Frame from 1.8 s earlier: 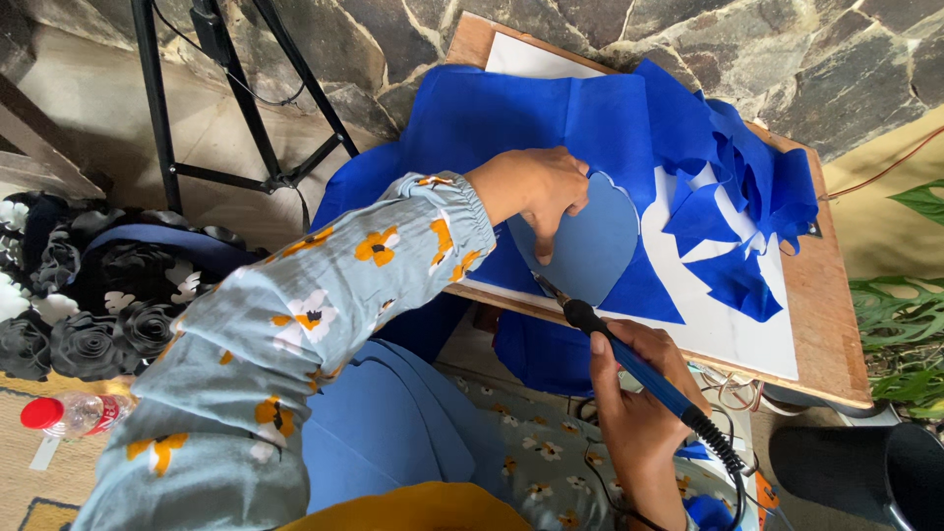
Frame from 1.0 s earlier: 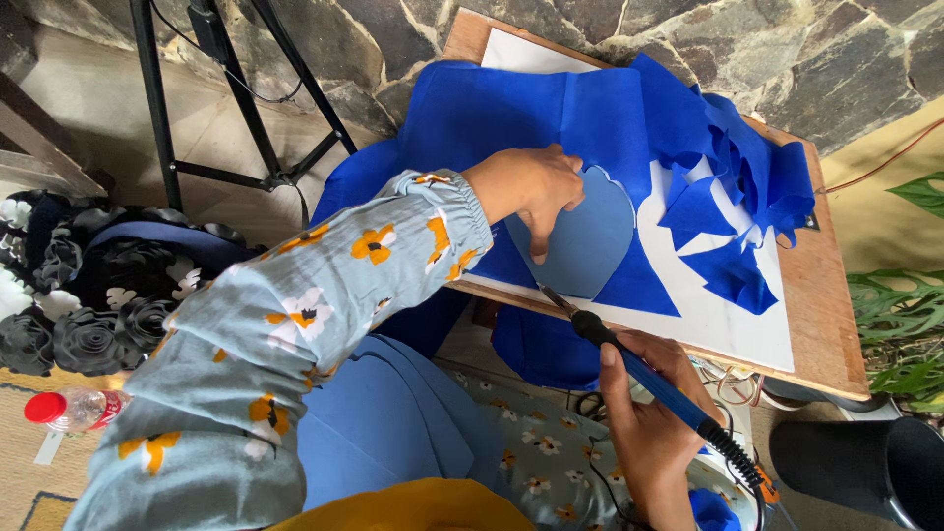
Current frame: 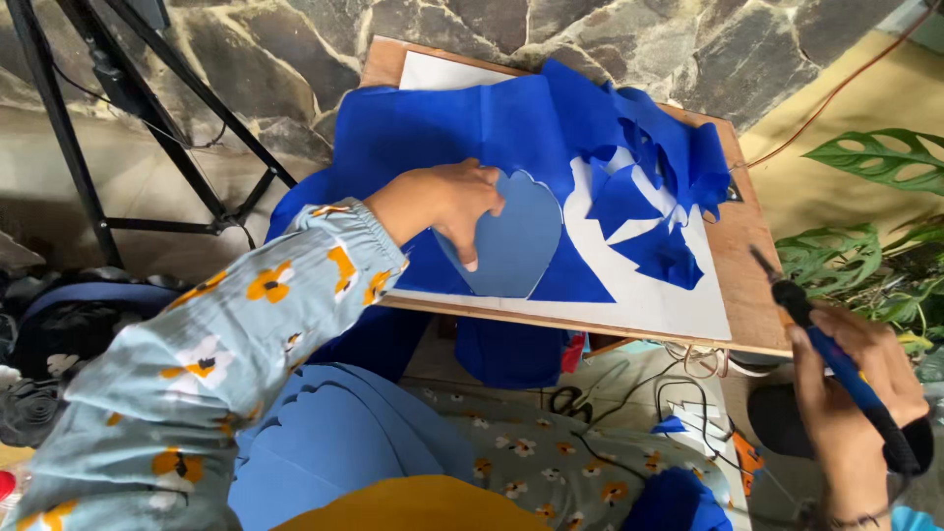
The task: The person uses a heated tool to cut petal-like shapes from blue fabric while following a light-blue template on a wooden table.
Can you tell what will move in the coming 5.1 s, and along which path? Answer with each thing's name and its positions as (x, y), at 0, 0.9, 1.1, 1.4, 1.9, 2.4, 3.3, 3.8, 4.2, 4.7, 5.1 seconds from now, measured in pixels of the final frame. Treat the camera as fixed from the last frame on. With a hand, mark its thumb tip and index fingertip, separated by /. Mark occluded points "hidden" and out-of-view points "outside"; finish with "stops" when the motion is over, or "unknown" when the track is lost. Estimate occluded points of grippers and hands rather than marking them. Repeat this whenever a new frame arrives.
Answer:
blue and black soldering iron: (836, 358) (569, 379) (567, 379) (594, 390) (797, 254) (741, 217) (732, 215) stops
light-blue petal template: (504, 236) (508, 236) (508, 237) (506, 237) (498, 233) (507, 232) (500, 231) (493, 231) (490, 226) (464, 209) (481, 225)
large blue fabric sheet: (465, 140) (465, 140) (465, 140) (465, 140) (465, 140) (465, 140) (465, 140) (485, 139) (462, 135) (416, 140) (411, 107)
left hand: (469, 272)/(494, 215) (471, 273)/(494, 216) (469, 274)/(494, 217) (470, 275)/(493, 217) (466, 269)/(489, 219) (475, 265)/(497, 214) (485, 265)/(508, 236) (495, 270)/(509, 239) (508, 268)/(508, 234) stops
right hand: (799, 323)/(818, 330) (532, 373)/(547, 352) (531, 373)/(543, 348) (564, 386)/(575, 365) (798, 250)/(797, 237) (752, 218)/(749, 210) (583, 296)/(574, 261) (581, 216)/(577, 210) (481, 154)/(483, 155) (410, 167)/(411, 144) (451, 153)/(444, 141)

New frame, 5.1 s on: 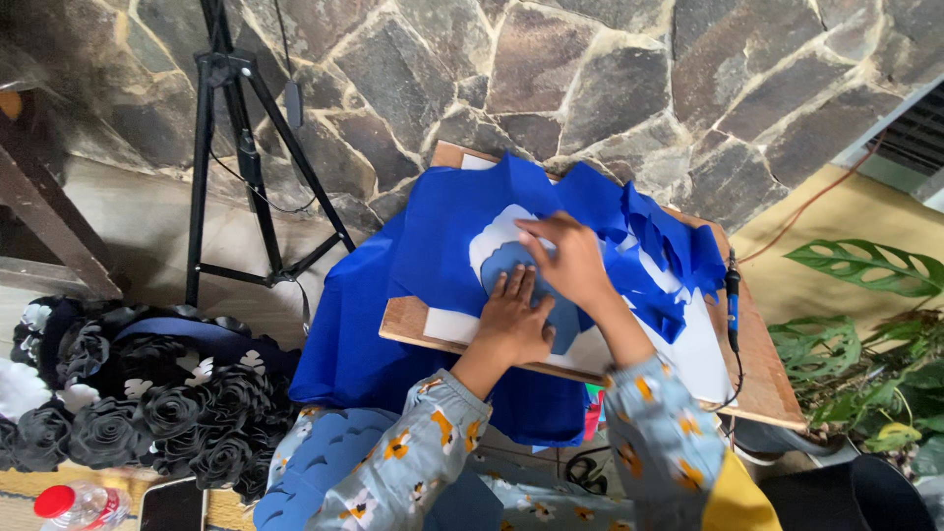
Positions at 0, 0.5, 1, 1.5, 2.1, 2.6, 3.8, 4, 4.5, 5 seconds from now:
light-blue petal template: (529, 295) (547, 302) (614, 300) (663, 299) (628, 410) (645, 442) outside outside outside hidden
large blue fabric sheet: (479, 199) (491, 204) (496, 207) (516, 212) stops
blue fabric petal: hidden hidden hidden hidden hidden (604, 466) (603, 449) (605, 455) (580, 445) (593, 430)
left hand: (552, 330)/(549, 301) (512, 288)/(538, 265) (498, 310)/(488, 291) (553, 370)/(571, 341) (581, 426)/(533, 454) (600, 475)/(598, 451) (543, 411)/(553, 403) (553, 418)/(563, 412) (534, 406)/(547, 405) (535, 411)/(536, 437)
right hand: (518, 236)/(513, 227) (532, 377)/(543, 330) (630, 332)/(624, 335) (698, 363)/(683, 340) (653, 452)/(663, 420) (668, 479)/(669, 457) outside/(665, 525) outside outside unknown

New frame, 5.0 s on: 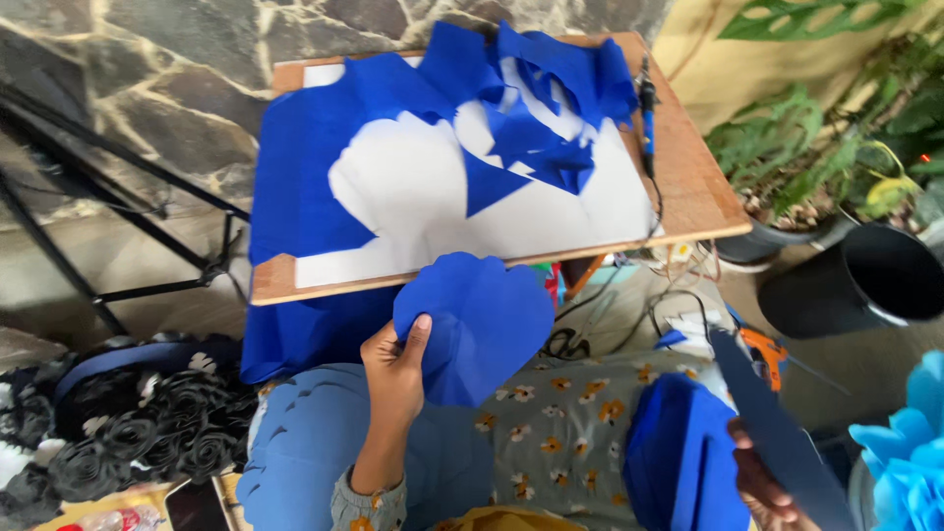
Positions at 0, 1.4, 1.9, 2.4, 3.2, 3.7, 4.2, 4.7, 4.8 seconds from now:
light-blue petal template: hidden (841, 475) (765, 373) (702, 346) (415, 139) (430, 184) (457, 182) (437, 205) (434, 205)
large blue fabric sheet: (347, 118) (347, 118) (304, 132) (329, 153) (356, 195) (334, 188) (344, 165) (365, 148) (372, 145)
blue fabric petal: (472, 324) (692, 442) (692, 442) (692, 442) hidden hidden hidden hidden hidden
left hand: (423, 324)/(431, 348) (659, 477)/(638, 420) (370, 240)/(292, 193) (403, 187)/(401, 170) (457, 196)/(449, 170) (408, 298)/(401, 249) (434, 231)/(419, 192) (466, 235)/(470, 194) (464, 234)/(467, 194)

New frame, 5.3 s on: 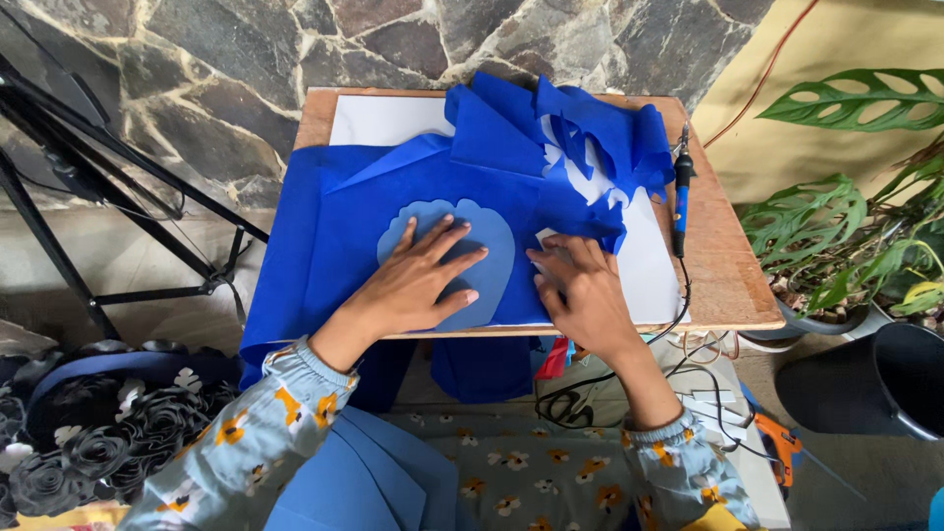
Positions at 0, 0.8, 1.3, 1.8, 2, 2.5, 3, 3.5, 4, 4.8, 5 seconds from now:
right hand: (539, 277)/(528, 257) (539, 282)/(532, 253) (535, 277)/(530, 248) (535, 277)/(531, 249) (536, 277)/(532, 248) (513, 317)/(488, 314) (508, 314)/(481, 313) stops

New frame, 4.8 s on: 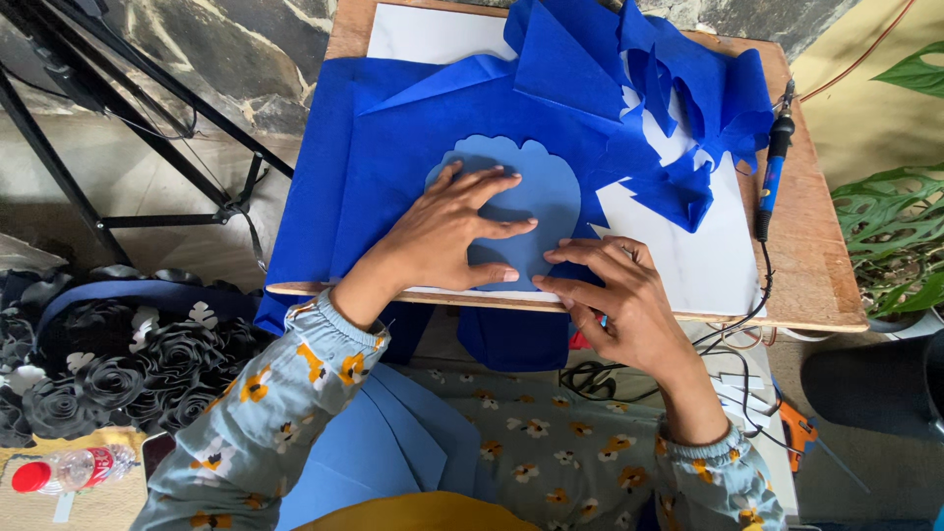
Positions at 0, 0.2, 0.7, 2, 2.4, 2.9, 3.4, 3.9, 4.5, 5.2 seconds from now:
left hand: (515, 278)/(529, 231) (514, 277)/(531, 230) (515, 278)/(535, 225) (500, 279)/(529, 230) (501, 279)/(529, 229) (501, 278)/(530, 229) (500, 280)/(528, 230) (498, 280)/(527, 230) (498, 270)/(526, 221) (502, 266)/(529, 221)
right hand: (567, 293)/(534, 288) (567, 294)/(535, 289) (570, 297)/(546, 281) (605, 218)/(594, 194) (577, 214)/(577, 174) (552, 245)/(568, 181) (555, 247)/(567, 180) (552, 246)/(564, 181) (576, 232)/(585, 172) (775, 163)/(780, 172)

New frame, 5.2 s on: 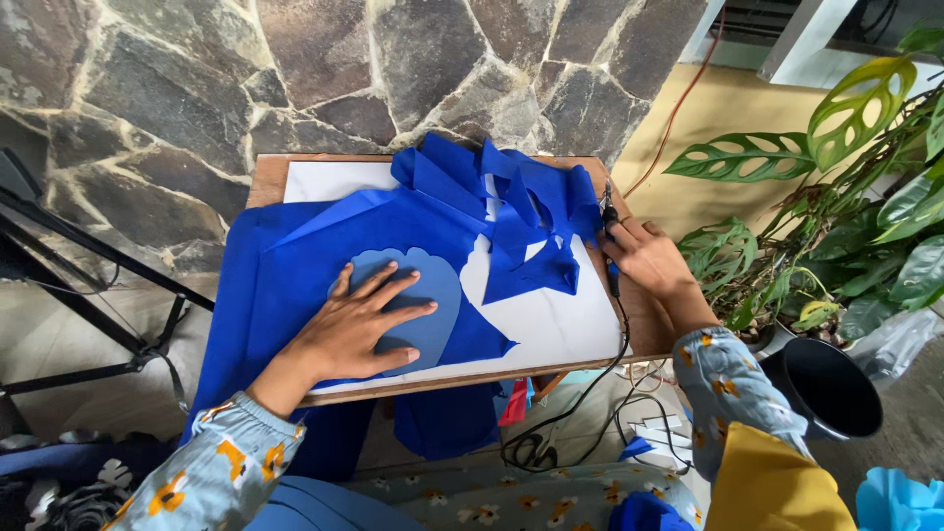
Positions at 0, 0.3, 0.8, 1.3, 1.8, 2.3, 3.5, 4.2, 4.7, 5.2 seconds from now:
blue and black soldering iron: (611, 240) (646, 244) (600, 305) (518, 307) (508, 302) (502, 304) (478, 324) (466, 345) (457, 361) (448, 378)
right hand: (608, 241)/(614, 246) (646, 237)/(646, 238) (578, 293)/(585, 284) (500, 300)/(506, 296) (491, 294)/(499, 289) (484, 296)/(492, 290) (465, 316)/(474, 313) (451, 335)/(462, 333) (444, 351)/(454, 346) (434, 368)/(442, 363)

